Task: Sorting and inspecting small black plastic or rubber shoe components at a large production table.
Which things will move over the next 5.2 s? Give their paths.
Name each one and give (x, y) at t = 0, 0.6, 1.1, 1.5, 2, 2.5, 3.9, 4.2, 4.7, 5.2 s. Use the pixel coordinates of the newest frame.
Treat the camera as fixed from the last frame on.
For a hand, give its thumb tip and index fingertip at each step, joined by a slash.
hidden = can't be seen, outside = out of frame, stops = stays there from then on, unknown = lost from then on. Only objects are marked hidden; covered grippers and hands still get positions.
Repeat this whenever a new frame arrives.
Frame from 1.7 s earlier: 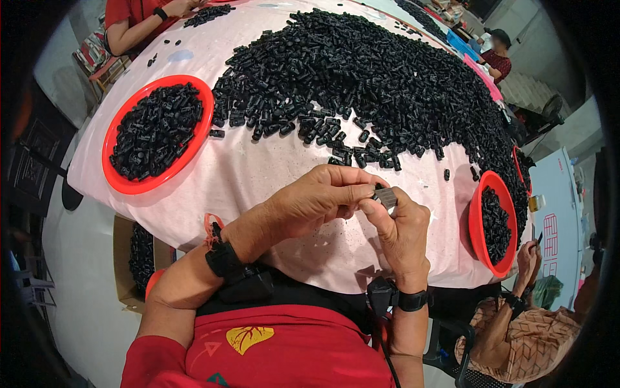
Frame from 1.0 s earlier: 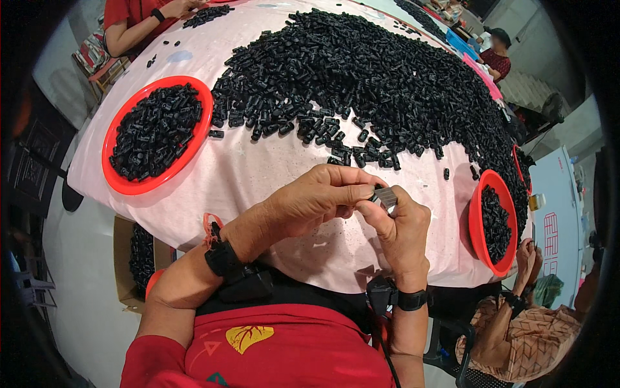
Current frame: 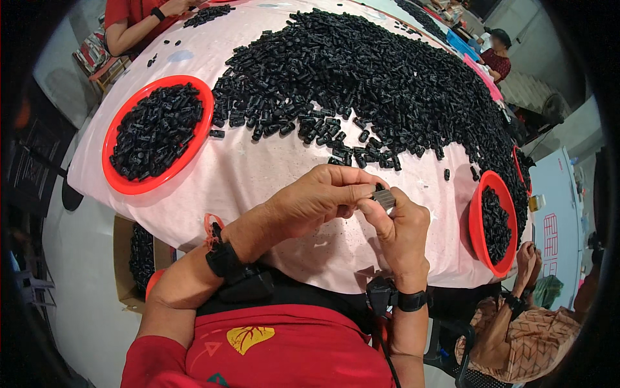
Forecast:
flat metal trimming blade: (385, 198) (403, 205) (403, 208) (397, 223) (397, 222) (394, 211) (412, 203) (404, 202) (402, 200) (396, 199)
small black plastic component: (378, 189) (372, 191) (374, 183) (372, 184) (373, 183) (370, 189) (338, 132) (210, 90) hidden hidden
left hand: (370, 189)/(383, 190) (367, 181)/(373, 183) (368, 178)/(379, 177) (366, 177)/(376, 178) (367, 178)/(377, 179) (366, 180)/(373, 182) (326, 125)/(334, 138) (202, 90)/(211, 90) (331, 143)/(335, 138) (340, 164)/(340, 154)
right hand: (358, 202)/(376, 200) (378, 198)/(382, 183) (373, 198)/(384, 188) (371, 208)/(382, 186) (368, 203)/(382, 194) (375, 203)/(381, 186) (392, 187)/(391, 174) (383, 187)/(381, 182) (380, 190)/(378, 186) (375, 190)/(373, 189)

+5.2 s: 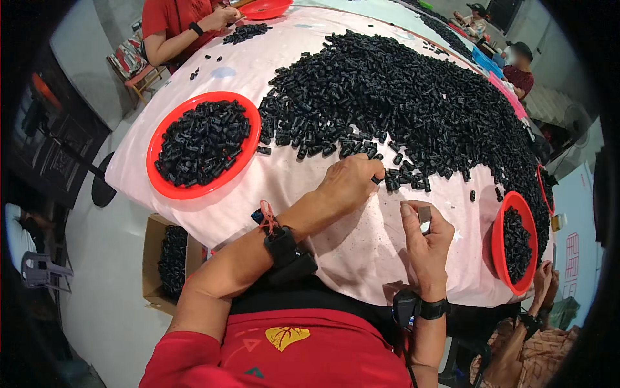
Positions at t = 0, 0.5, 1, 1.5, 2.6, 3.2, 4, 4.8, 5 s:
small black plastic component: (377, 178) (391, 189) (404, 205) (406, 214) stops
left hand: (375, 185)/(375, 175) (387, 183)/(389, 181) (401, 200)/(408, 202) (405, 210)/(416, 210) (400, 200)/(404, 202) (400, 206)/(406, 211) stops
right hand: (406, 209)/(405, 209) (402, 210)/(403, 206) (394, 219)/(404, 214) (390, 226)/(408, 221) (404, 214)/(414, 203) (409, 212)/(410, 200) (393, 220)/(408, 223) stops

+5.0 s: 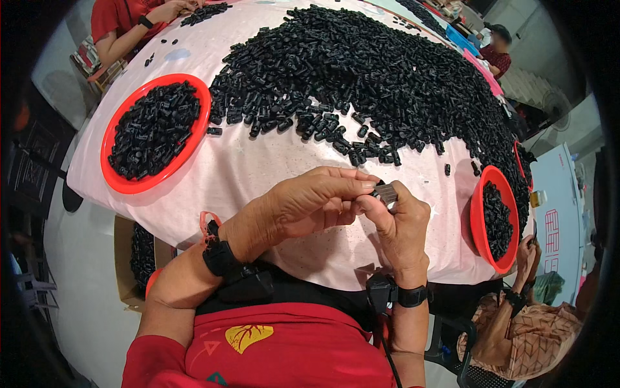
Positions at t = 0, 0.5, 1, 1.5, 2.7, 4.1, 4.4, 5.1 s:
flat metal trimming blade: (387, 194) (389, 193) (388, 193) (406, 201) (389, 193) stops
right hand: (356, 200)/(376, 199) (356, 202)/(380, 200) (356, 199)/(382, 198) (378, 190)/(390, 181) (358, 198)/(375, 191) stops

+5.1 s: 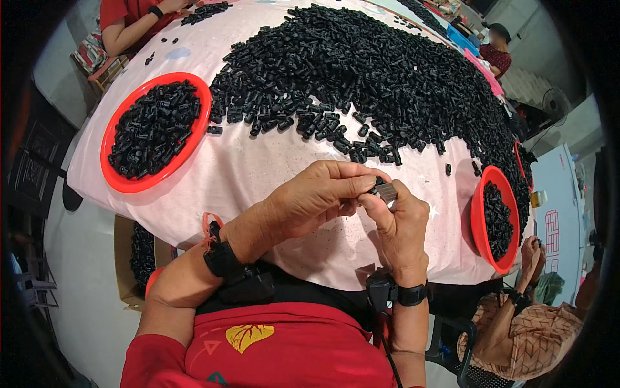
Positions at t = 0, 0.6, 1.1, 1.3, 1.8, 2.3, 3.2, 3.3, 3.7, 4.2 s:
flat metal trimming blade: (387, 192) (380, 193) (404, 199) (417, 197) (391, 202) (386, 190) (386, 192) (387, 192) (384, 194) (396, 193)
small black plastic component: (378, 183) (377, 180) (371, 183) (380, 177) (371, 182) (372, 185) (371, 188) (372, 188) (374, 185) (285, 99)
left hand: (371, 179)/(384, 180) (371, 176)/(384, 178) (369, 170)/(373, 173) (369, 167)/(379, 166) (366, 174)/(380, 174) (368, 175)/(385, 175) (369, 179)/(384, 178) (369, 180)/(384, 179) (368, 178)/(383, 178) (274, 94)/(285, 91)
right hand: (359, 196)/(375, 194) (357, 195)/(374, 196) (374, 192)/(379, 175) (390, 183)/(391, 183) (364, 194)/(376, 195) (358, 195)/(373, 192) (357, 199)/(374, 196) (357, 198)/(375, 196) (357, 199)/(373, 196) (372, 191)/(385, 206)

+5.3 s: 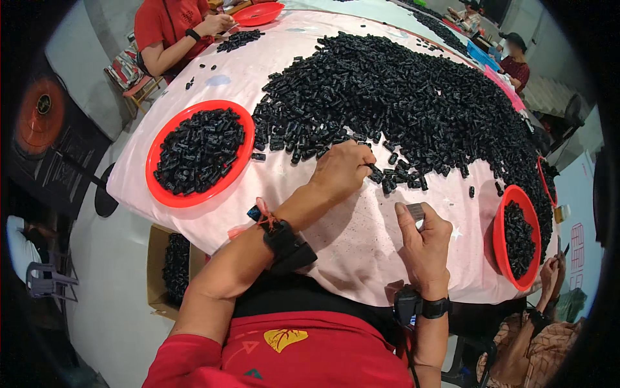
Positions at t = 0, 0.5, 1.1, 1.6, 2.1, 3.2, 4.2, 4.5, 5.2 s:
flat metal trimming blade: (416, 213) (408, 219) (407, 220) (428, 218) (432, 218) (414, 216) (413, 215) (408, 217) (415, 215)
small black plastic component: (374, 173) (393, 211) (397, 212) (399, 210) (405, 207) stops
left hand: (368, 168)/(370, 158) (395, 201)/(406, 203) (395, 206)/(407, 204) (393, 204)/(399, 204) (394, 205)/(401, 203) (396, 208)/(403, 206) stops
right hand: (401, 211)/(407, 218) (379, 225)/(395, 217) (381, 227)/(397, 221) (406, 211)/(406, 217) (402, 211)/(409, 205) (389, 220)/(403, 221) (387, 220)/(407, 222) (384, 220)/(403, 223) (387, 221)/(409, 222)

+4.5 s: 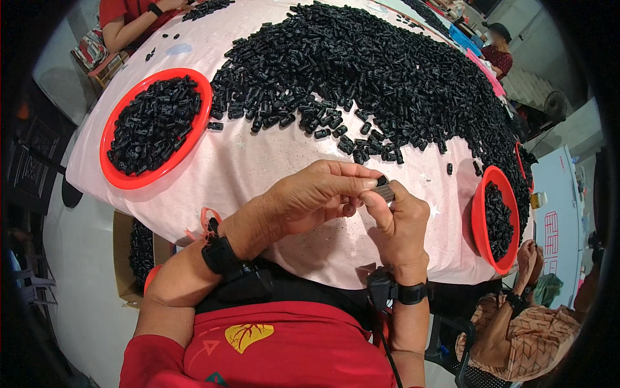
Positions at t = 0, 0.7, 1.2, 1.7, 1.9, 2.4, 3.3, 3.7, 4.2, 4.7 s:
flat metal trimming blade: (384, 193) (392, 191) (389, 191) (404, 200) (409, 197) (397, 196) (387, 191) (386, 191) (379, 193) (384, 193)
left hand: (371, 181)/(380, 178) (372, 184)/(381, 180) (371, 183)/(379, 178) (367, 171)/(372, 174) (369, 165)/(379, 163) (368, 173)/(381, 175) (372, 178)/(385, 177) stops
right hand: (357, 196)/(378, 199) (361, 197)/(384, 199) (362, 195)/(383, 200) (379, 193)/(384, 178) (381, 189)/(388, 178) (366, 194)/(383, 189) (360, 196)/(376, 193) stops

